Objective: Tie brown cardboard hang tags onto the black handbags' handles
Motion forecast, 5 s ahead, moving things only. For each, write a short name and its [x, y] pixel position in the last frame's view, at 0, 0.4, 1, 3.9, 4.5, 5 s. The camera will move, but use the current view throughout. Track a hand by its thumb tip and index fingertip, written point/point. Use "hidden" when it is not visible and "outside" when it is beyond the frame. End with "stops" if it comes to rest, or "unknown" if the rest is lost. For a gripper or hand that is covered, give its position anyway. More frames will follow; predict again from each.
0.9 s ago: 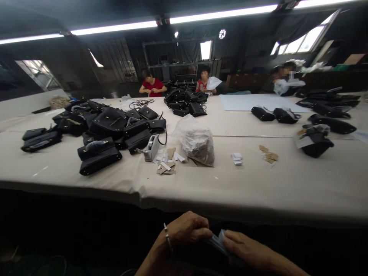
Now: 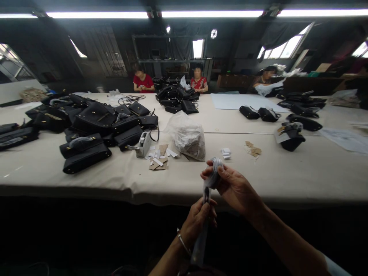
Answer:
black strap in clear plastic sleeve: [212, 181] [207, 178] [201, 201] [177, 170] [170, 157] [169, 154]
small brown cardboard strip: hidden hidden hidden [167, 151] [169, 160] [166, 153]
left hand: [209, 202]/[215, 204] [208, 214]/[213, 219] [195, 227]/[192, 218] [173, 172]/[176, 172] [167, 156]/[168, 162] [165, 159]/[164, 156]
right hand: [219, 166]/[210, 163] [200, 185]/[197, 177] [199, 223]/[199, 218] [168, 154]/[168, 156] [170, 158]/[172, 162] [167, 155]/[168, 157]

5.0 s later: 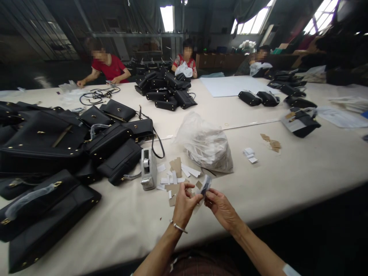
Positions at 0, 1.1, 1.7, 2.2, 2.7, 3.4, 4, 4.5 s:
black strap in clear plastic sleeve: [205, 186] [205, 192] [206, 198] [190, 193] [152, 215] [125, 237] [122, 233] [149, 214]
left hand: [202, 196]/[195, 188] [212, 209]/[210, 210] [198, 207]/[201, 209] [186, 218]/[187, 198] [153, 220]/[154, 220] [124, 245]/[128, 242] [120, 243]/[124, 237] [150, 225]/[151, 214]
right hand: [206, 193]/[204, 191] [211, 203]/[209, 197] [205, 209]/[204, 204] [189, 204]/[187, 200] [156, 204]/[161, 205] [145, 188]/[150, 187] [142, 212]/[148, 210] [150, 217]/[162, 216]

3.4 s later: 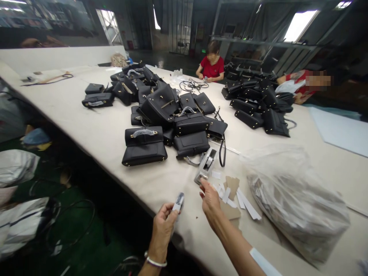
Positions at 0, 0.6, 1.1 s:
black strap in clear plastic sleeve: [178, 203] [182, 200] [209, 208]
left hand: [178, 208]/[177, 208] [181, 206]/[180, 203] [209, 219]/[210, 210]
right hand: [202, 179]/[203, 182] [198, 198]/[200, 200] [210, 211]/[215, 220]

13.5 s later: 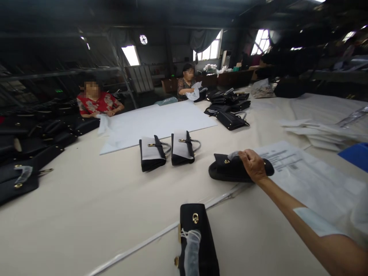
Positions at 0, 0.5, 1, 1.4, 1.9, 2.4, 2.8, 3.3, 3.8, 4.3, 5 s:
black handbag with wrapped handle: [239, 168] [239, 177] hidden hidden hidden hidden hidden hidden hidden hidden hidden
right hand: [239, 153]/[242, 160] [232, 153]/[239, 156] unknown

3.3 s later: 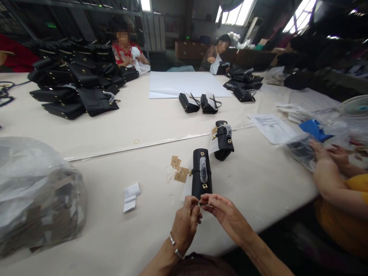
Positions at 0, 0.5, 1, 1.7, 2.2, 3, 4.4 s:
brown cardboard hang tag with string: [200, 206] [201, 206] [204, 210] [225, 180] [211, 178] [218, 177] [196, 158]
left hand: [197, 205]/[198, 206] [198, 206]/[202, 203] [201, 212]/[204, 199] [192, 175]/[195, 173] [199, 169]/[201, 173] [188, 157]/[187, 161] [190, 158]/[194, 150]
right hand: [211, 198]/[205, 198] [199, 207]/[198, 206] [202, 204]/[202, 207] [225, 171]/[224, 179] [204, 173]/[202, 175] [212, 171]/[210, 165] [200, 149]/[198, 154]

